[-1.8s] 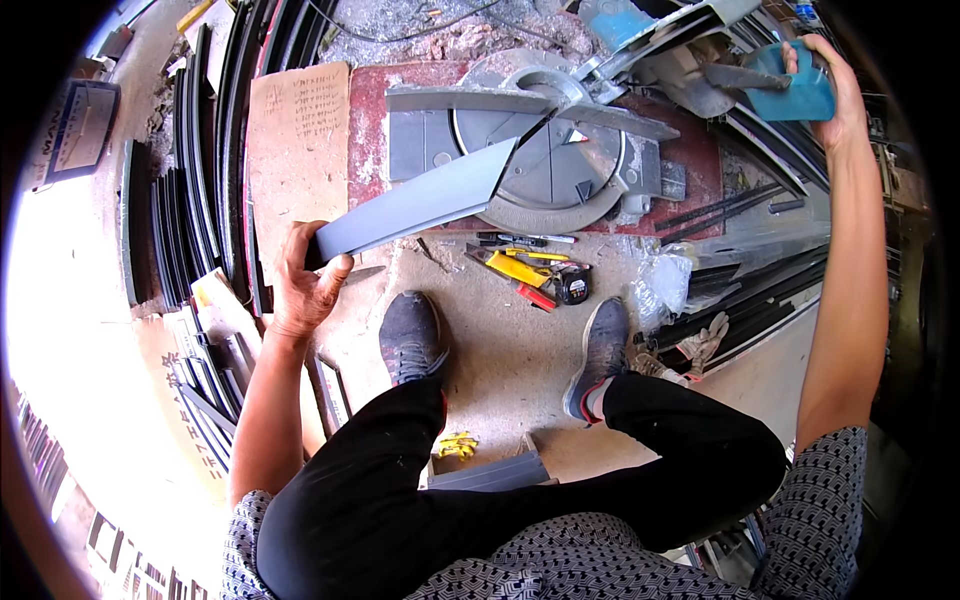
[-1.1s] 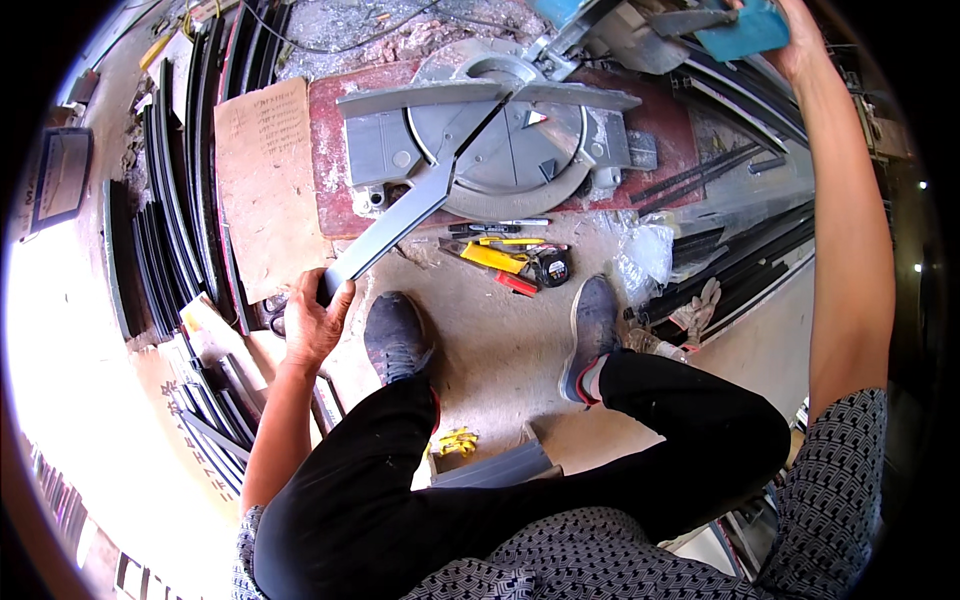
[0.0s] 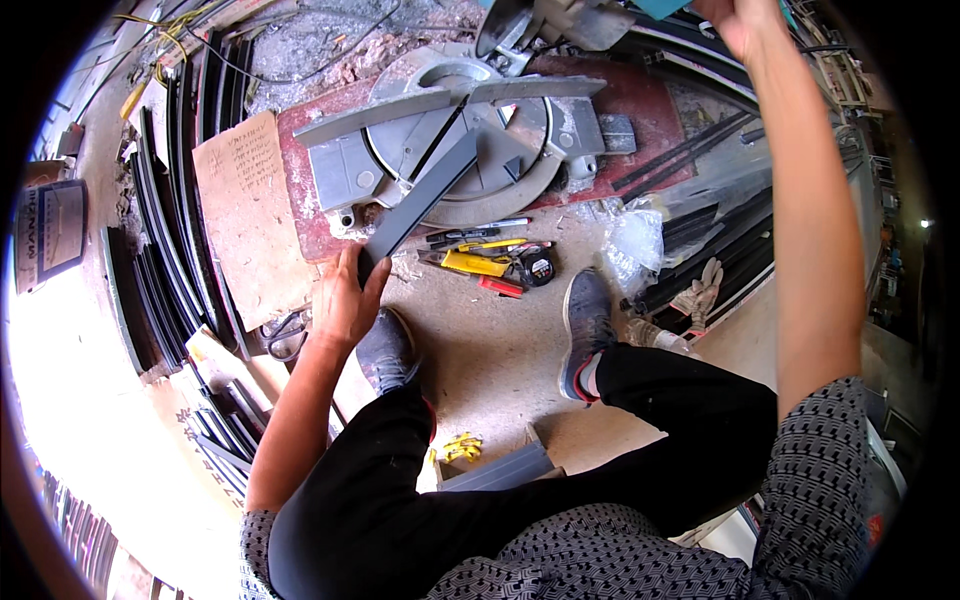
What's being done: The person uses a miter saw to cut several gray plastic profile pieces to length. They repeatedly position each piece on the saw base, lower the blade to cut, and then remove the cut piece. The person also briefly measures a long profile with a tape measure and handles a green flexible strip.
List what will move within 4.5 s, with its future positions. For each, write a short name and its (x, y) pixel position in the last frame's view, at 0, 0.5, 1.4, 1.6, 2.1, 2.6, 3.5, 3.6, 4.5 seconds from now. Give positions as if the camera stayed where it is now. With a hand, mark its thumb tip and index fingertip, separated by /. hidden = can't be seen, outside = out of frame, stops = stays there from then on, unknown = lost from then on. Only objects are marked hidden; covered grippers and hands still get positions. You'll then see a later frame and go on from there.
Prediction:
gray mitered plastic profile: (420, 199) (412, 230) (404, 243) (402, 244) (392, 257) (388, 258) (338, 341) (335, 347) (343, 400)
miter saw head with teal handle: (585, 15) outside stops
small white triangular offcut: (507, 112) (507, 112) (511, 127) (516, 134) (558, 176) outside hidden hidden hidden
small dark gray triangular offcut: (513, 167) (513, 167) (507, 133) (520, 141) (559, 181) hidden hidden hidden hidden
left hand: (385, 263)/(361, 250) (380, 294)/(357, 279) (373, 309)/(351, 296) (373, 312)/(349, 298) (364, 324)/(341, 308) (365, 324)/(342, 309) (346, 394)/(322, 392) (346, 396)/(322, 395) (271, 441)/(258, 451)
right hand: outside (509, 184)/(540, 153) (508, 138)/(518, 120) (517, 145)/(529, 128) (556, 192)/(568, 188) (740, 10)/(734, 12) (603, 302)/(616, 299) stops

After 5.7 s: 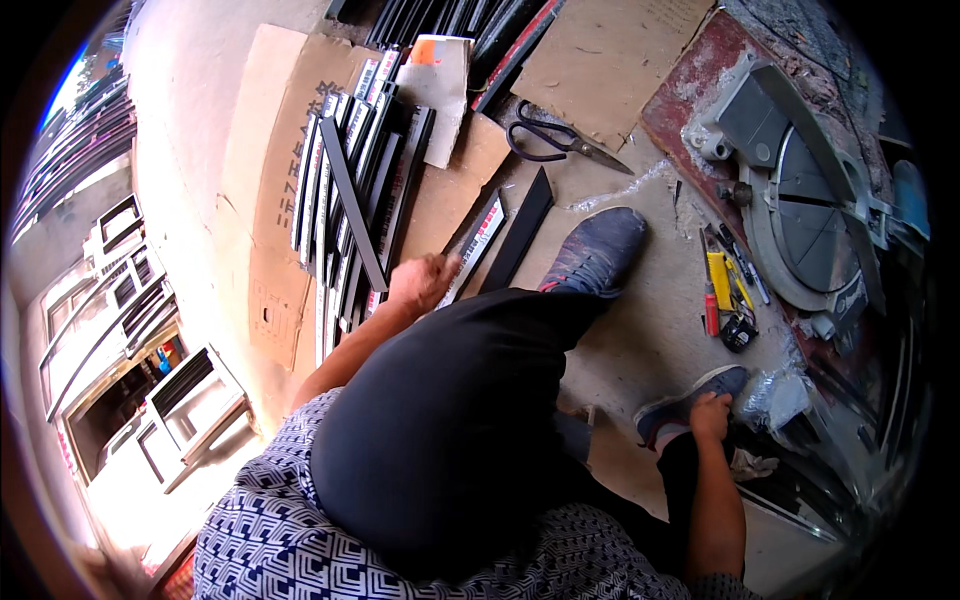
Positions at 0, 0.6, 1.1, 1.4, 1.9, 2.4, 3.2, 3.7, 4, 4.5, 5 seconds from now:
gray plastic profile with white printed film: (353, 202) (348, 183) (508, 98) (638, 114) (739, 165) (804, 160) (795, 133) (796, 136) stops
left hand: (457, 259)/(440, 273) (367, 230)/(354, 235) (479, 187)/(461, 193) (540, 208)/(522, 192) (578, 204)/(586, 151) (680, 124)/(699, 94) (731, 86)/(723, 55) stops
right hand: (711, 392)/(722, 402) (711, 391)/(720, 402) (707, 392)/(719, 402) (704, 393)/(719, 403) (701, 392)/(721, 402) (696, 392)/(718, 400) stops

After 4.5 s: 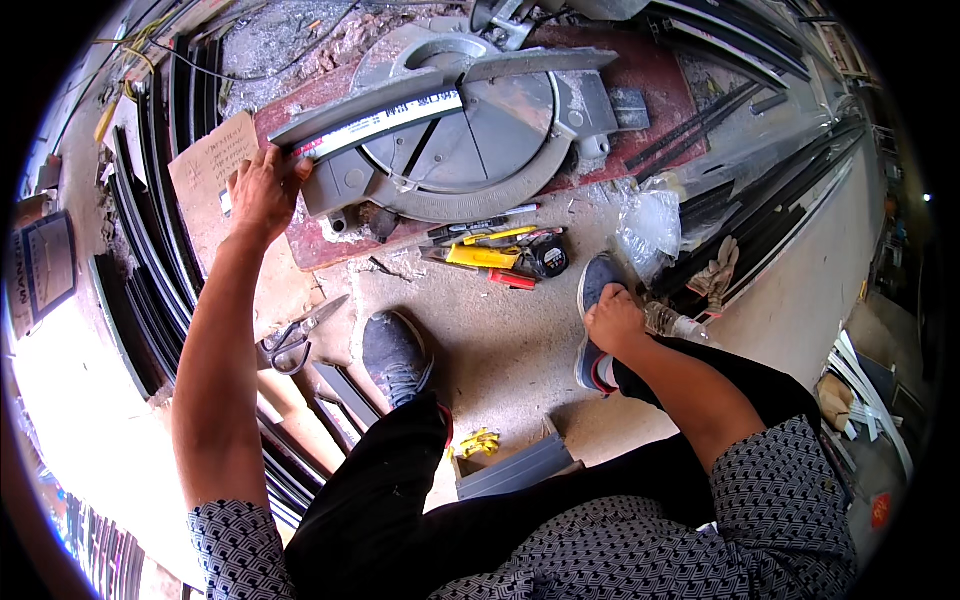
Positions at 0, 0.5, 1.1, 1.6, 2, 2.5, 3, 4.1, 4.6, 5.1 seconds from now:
miter saw head with teal handle: (600, 6) (600, 6) (600, 6) (600, 6) (600, 6) outside outside (571, 90) (552, 96) (548, 97)
right hand: (596, 308)/(620, 288) (595, 309)/(619, 288) (595, 309)/(618, 289) (650, 214)/(651, 221) unknown

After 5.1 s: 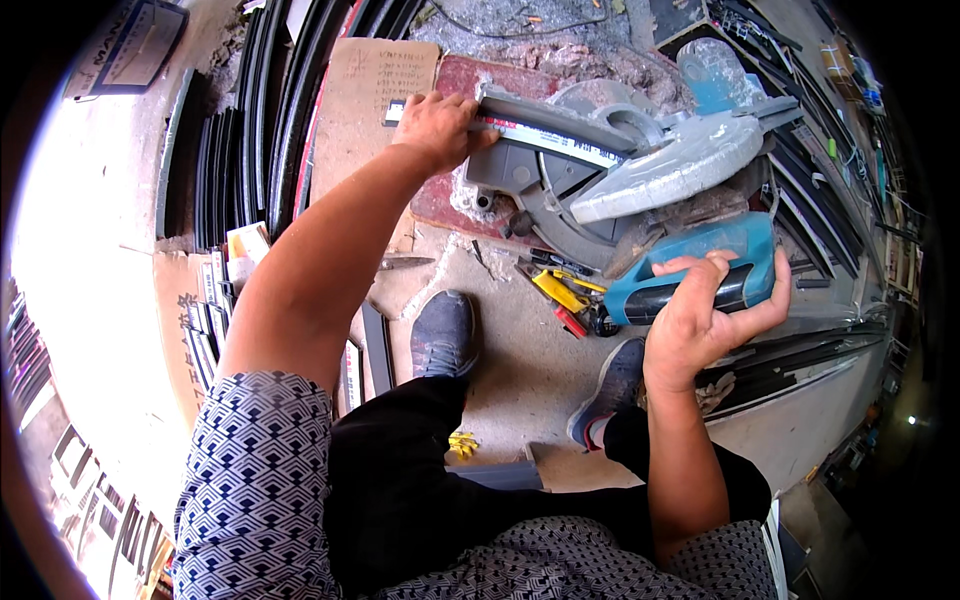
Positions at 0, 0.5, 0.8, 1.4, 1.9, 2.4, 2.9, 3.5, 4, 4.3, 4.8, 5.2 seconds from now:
gray plastic profile with white printed film: (507, 130) (506, 128) (506, 128) (506, 129) (506, 128) (508, 127) (519, 131) (505, 179) (513, 200) (514, 207) (520, 214) (518, 215)
miter saw head with teal handle: (686, 208) (680, 211) (676, 211) (671, 213) (661, 214) (707, 208) (779, 165) (789, 156) (786, 147) stops
left hand: (494, 135)/(471, 111) (495, 135)/(470, 109) (495, 134)/(469, 109) (494, 133)/(469, 110) (493, 132)/(469, 108) (493, 132)/(469, 108) (494, 133)/(472, 105) (480, 185)/(457, 159) (448, 232)/(433, 190) (445, 237)/(427, 194) stops
right hand: (711, 257)/(774, 246) (705, 260)/(768, 247) (699, 262)/(761, 249) (688, 262)/(753, 252) (661, 265)/(730, 254) (750, 238)/(800, 229) (871, 168)/(858, 168) (873, 148)/(863, 149) stops

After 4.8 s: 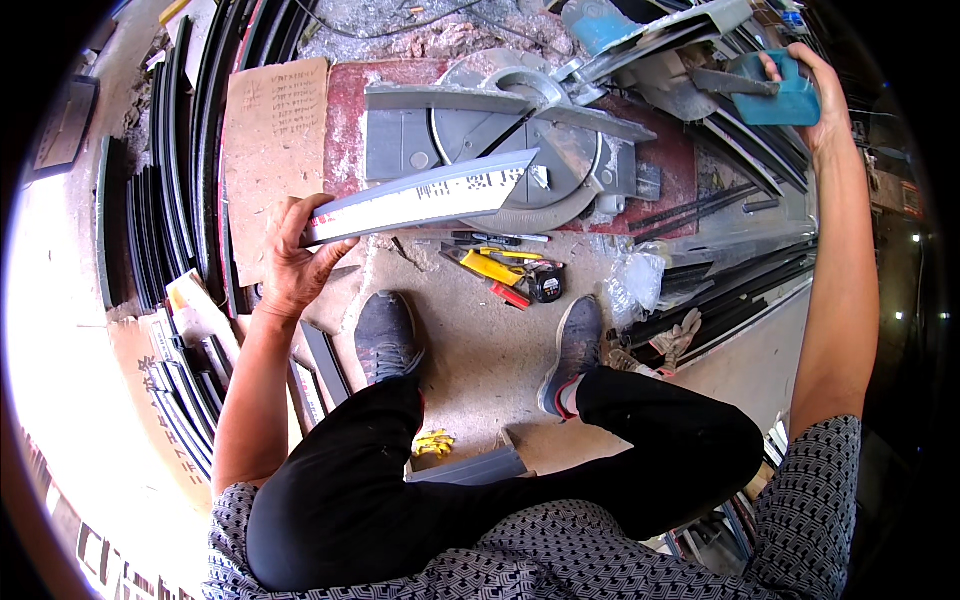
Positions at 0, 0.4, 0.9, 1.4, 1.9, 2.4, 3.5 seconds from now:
gray plastic profile with white printed film: (423, 199) (421, 201) (420, 202) (337, 138) (279, 194) (330, 210) (350, 213)
left hand: (360, 241)/(333, 201) (360, 241)/(333, 202) (362, 244)/(336, 203) (333, 220)/(320, 195) (297, 197)/(333, 202) (345, 216)/(364, 231) (307, 217)/(317, 188)

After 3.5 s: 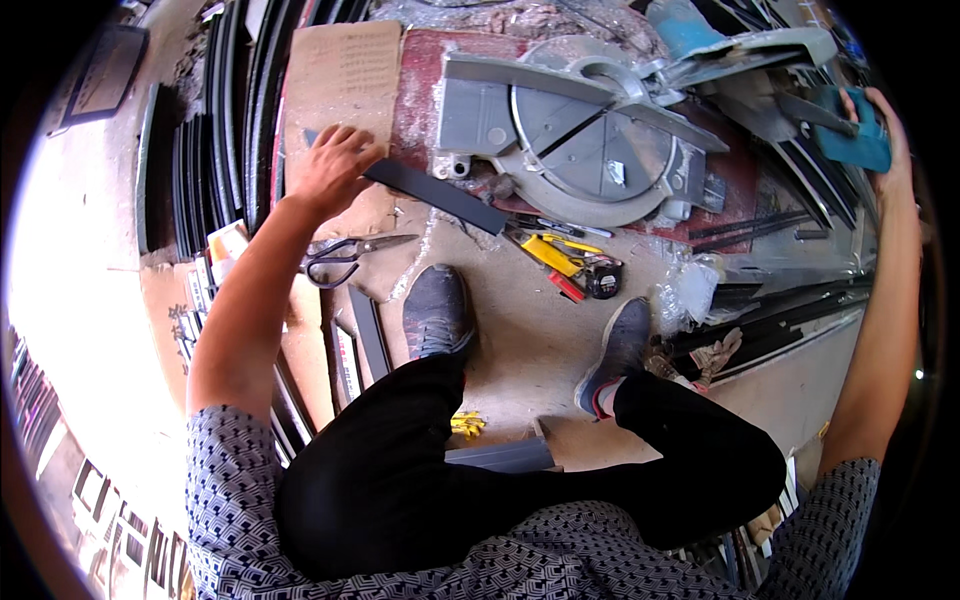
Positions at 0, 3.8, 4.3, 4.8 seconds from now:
gray plastic profile with white printed film: (410, 181) (495, 93) stops
miter saw head with teal handle: (777, 94) (757, 112) (777, 112) (746, 141)
left hand: (364, 181)/(378, 152) (437, 105)/(427, 85) (444, 104)/(432, 86) (446, 105)/(426, 89)

